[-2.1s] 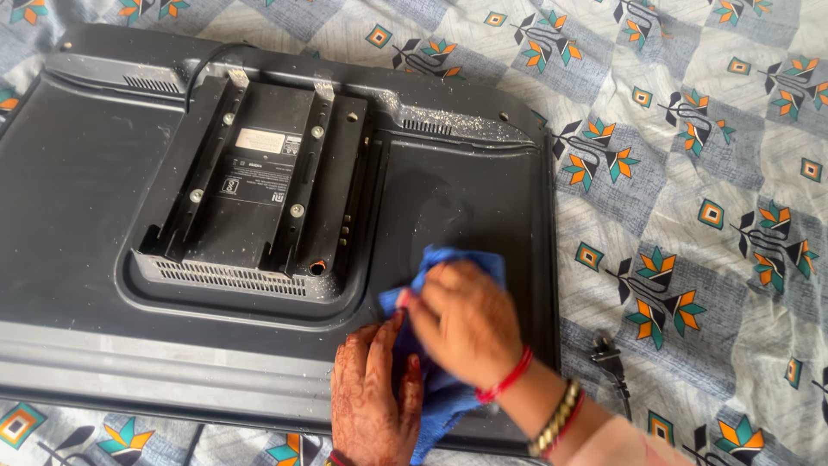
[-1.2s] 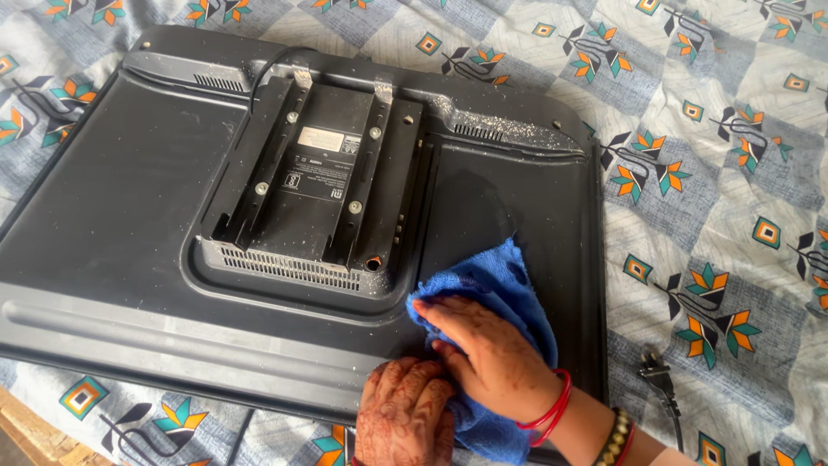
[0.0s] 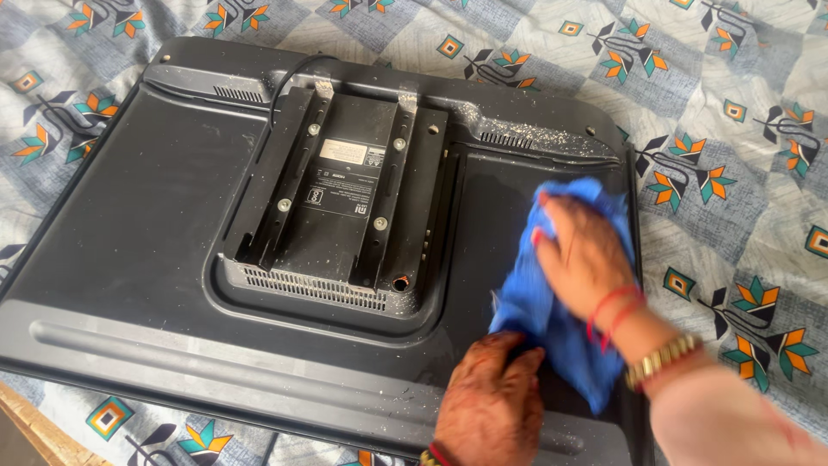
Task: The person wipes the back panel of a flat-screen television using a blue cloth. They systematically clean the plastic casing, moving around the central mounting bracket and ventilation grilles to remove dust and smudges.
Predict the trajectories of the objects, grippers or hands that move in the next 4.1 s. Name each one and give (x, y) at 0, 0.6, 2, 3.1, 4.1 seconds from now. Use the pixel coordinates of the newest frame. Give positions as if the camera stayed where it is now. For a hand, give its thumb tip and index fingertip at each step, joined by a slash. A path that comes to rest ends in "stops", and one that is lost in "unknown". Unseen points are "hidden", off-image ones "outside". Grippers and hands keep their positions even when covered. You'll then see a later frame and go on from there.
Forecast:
blue cloth: (563, 295) (602, 319) (555, 257) (509, 347) (496, 372)
left hand: (531, 382)/(536, 345) (568, 362)/(564, 306) (490, 313)/(469, 277) (449, 418)/(455, 386) (435, 458)/(425, 428)
right hand: (536, 233)/(543, 191) (564, 328)/(593, 279) (489, 222)/(516, 171) (492, 424)/(454, 364) outside/(446, 423)

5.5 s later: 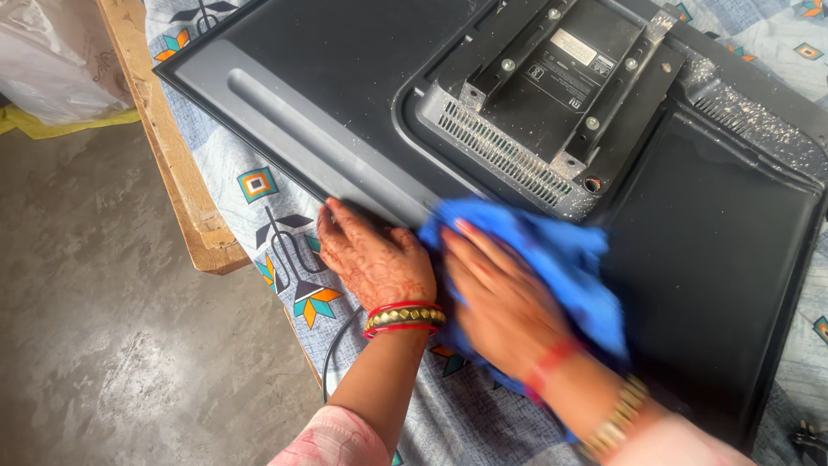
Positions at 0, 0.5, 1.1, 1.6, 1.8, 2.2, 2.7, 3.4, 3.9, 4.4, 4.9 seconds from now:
blue cloth: (533, 285) (596, 341) (578, 328) (570, 311) (574, 334) (575, 341) (594, 369) (551, 334) (548, 334) (597, 359) (549, 302)
left hand: (393, 233)/(326, 200) (434, 273)/(399, 209) (463, 293)/(395, 255) (468, 303)/(416, 254) (468, 306)/(422, 256) (460, 300)/(421, 253) (463, 295)/(422, 253) (467, 296)/(424, 254) (471, 294)/(435, 252) stops
right hand: (467, 304)/(454, 253) (575, 374)/(564, 313) (536, 347)/(530, 298) (496, 305)/(479, 263) (531, 360)/(509, 307) (516, 341)/(502, 310) (563, 396)/(555, 349) (488, 311)/(480, 289) (477, 287)/(486, 276) (546, 339)/(576, 316) (441, 250)/(469, 226)

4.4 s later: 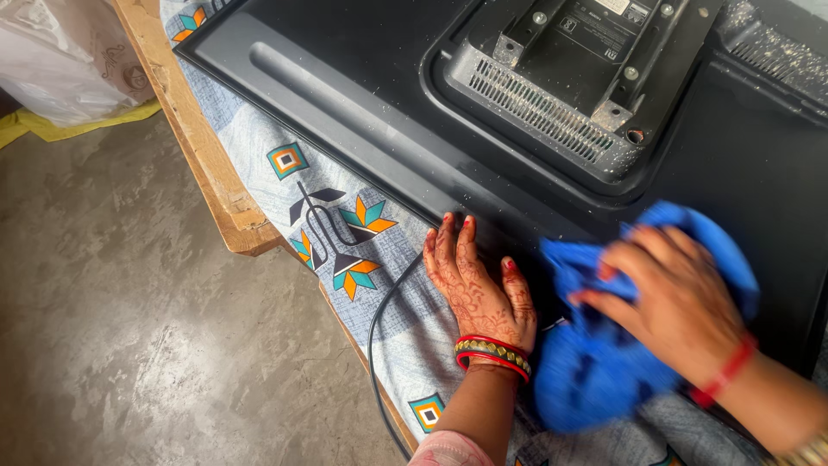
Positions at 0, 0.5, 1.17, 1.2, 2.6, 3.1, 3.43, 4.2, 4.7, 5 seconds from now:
blue cloth: (634, 317) (584, 263) (628, 313) (620, 310) (613, 296) (598, 265) (579, 254) (755, 357) (756, 353) outside
left hand: (505, 264)/(468, 221) (503, 262)/(465, 221) (510, 266)/(475, 223) (510, 267)/(475, 223) (518, 290)/(485, 231) (525, 276)/(476, 225) (527, 276)/(472, 225) (685, 421)/(660, 353) (670, 393)/(664, 362) outside/(746, 414)
right hand: (579, 301)/(611, 276) (468, 216)/(498, 189) (556, 269)/(603, 208) (543, 262)/(590, 201) (580, 319)/(544, 280) (539, 288)/(511, 225) (523, 269)/(505, 215) (668, 376)/(659, 312) (693, 364)/(684, 307) (790, 442)/(786, 403)

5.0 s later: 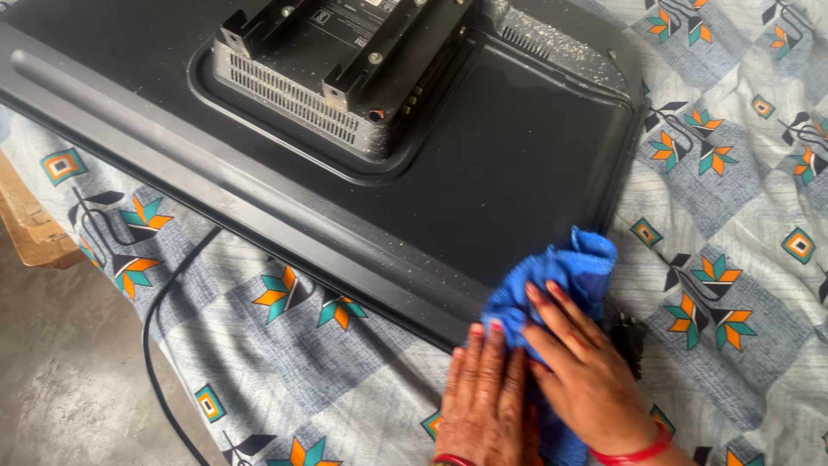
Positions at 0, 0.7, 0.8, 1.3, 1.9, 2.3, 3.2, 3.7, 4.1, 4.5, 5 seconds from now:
blue cloth: (559, 324) (475, 299) (498, 318) (512, 320) (519, 325) (433, 262) (429, 244) (485, 299) (416, 247) (521, 306) (425, 263)
left hand: (531, 403)/(516, 346) (418, 333)/(394, 297) (417, 320)/(402, 289) (417, 294)/(396, 245) (348, 262)/(275, 229) (324, 240)/(245, 240) (357, 230)/(273, 217) (349, 231)/(266, 220) (347, 244)/(262, 238) (348, 252)/(264, 240) (341, 263)/(268, 240)
right hand: (532, 361)/(525, 326) (430, 315)/(416, 281) (470, 344)/(464, 310) (469, 352)/(454, 301) (495, 368)/(478, 305) (380, 273)/(348, 225) (377, 237)/(371, 225) (444, 277)/(458, 260) (349, 241)/(331, 222) (505, 330)/(470, 297) (362, 265)/(332, 239)

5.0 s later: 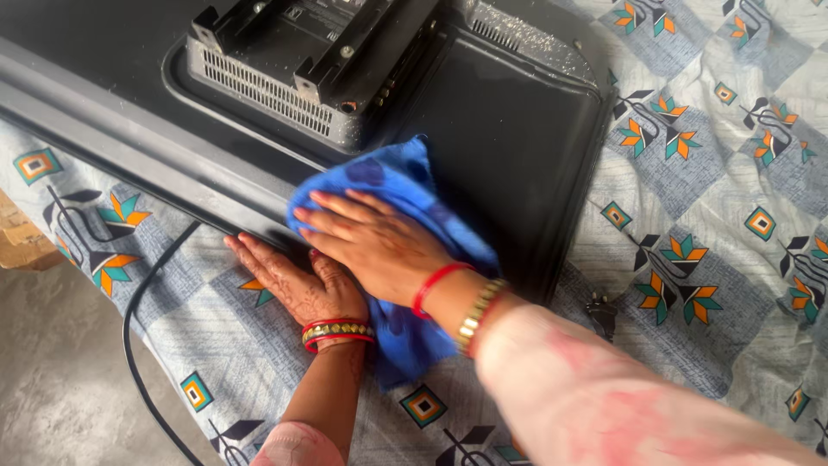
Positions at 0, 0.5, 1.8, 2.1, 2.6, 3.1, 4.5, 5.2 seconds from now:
blue cloth: (395, 252) (511, 308) (440, 274) (472, 280) (450, 282) (432, 287) (434, 290) (506, 317)
left hand: (315, 254)/(242, 233) (312, 253)/(236, 229) (311, 256)/(239, 226) (307, 256)/(236, 224) (301, 255)/(233, 222) (297, 256)/(230, 222) (290, 262)/(220, 223) (413, 284)/(392, 213)
right hand: (334, 255)/(304, 231) (481, 332)/(442, 308) (368, 282)/(347, 237) (405, 322)/(405, 265) (393, 302)/(392, 259) (395, 294)/(381, 255) (376, 232)/(406, 189) (513, 217)/(546, 206)

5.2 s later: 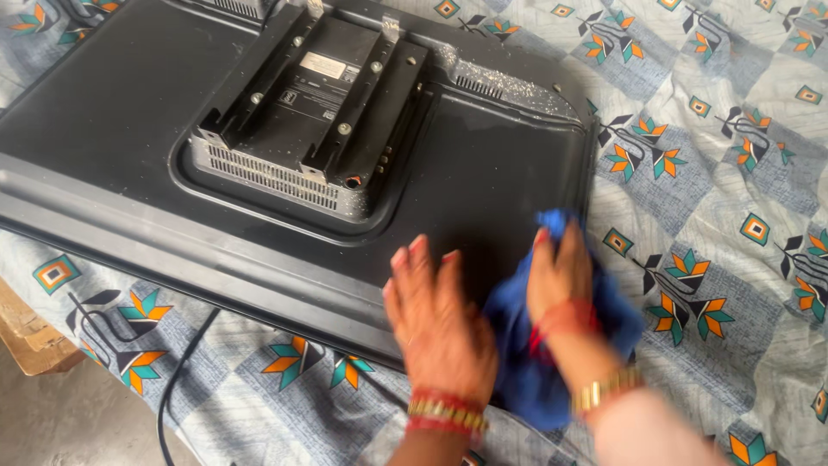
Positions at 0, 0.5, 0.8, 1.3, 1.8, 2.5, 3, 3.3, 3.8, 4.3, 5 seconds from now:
blue cloth: (556, 326) (568, 324) (583, 389) (583, 340) (567, 425) (571, 410) (538, 359) (537, 262) (527, 308) (548, 228) (559, 266)
left hand: (472, 313)/(442, 252) (500, 248)/(484, 205) (502, 248)/(488, 206) (499, 248)/(485, 208) (498, 243)/(484, 203) (495, 242)/(489, 207) (483, 251)/(480, 212) (477, 222)/(477, 209) (511, 194)/(511, 151) (506, 171)/(502, 153) (520, 168)/(509, 138)
right hand: (544, 231)/(571, 215) (561, 299)/(572, 254) (544, 423)/(547, 374) (590, 257)/(578, 239) (535, 425)/(544, 399) (480, 407)/(470, 376) (525, 285)/(528, 268) (534, 173)/(544, 162) (510, 243)/(547, 218) (532, 141)/(576, 130) (528, 224)/(568, 204)

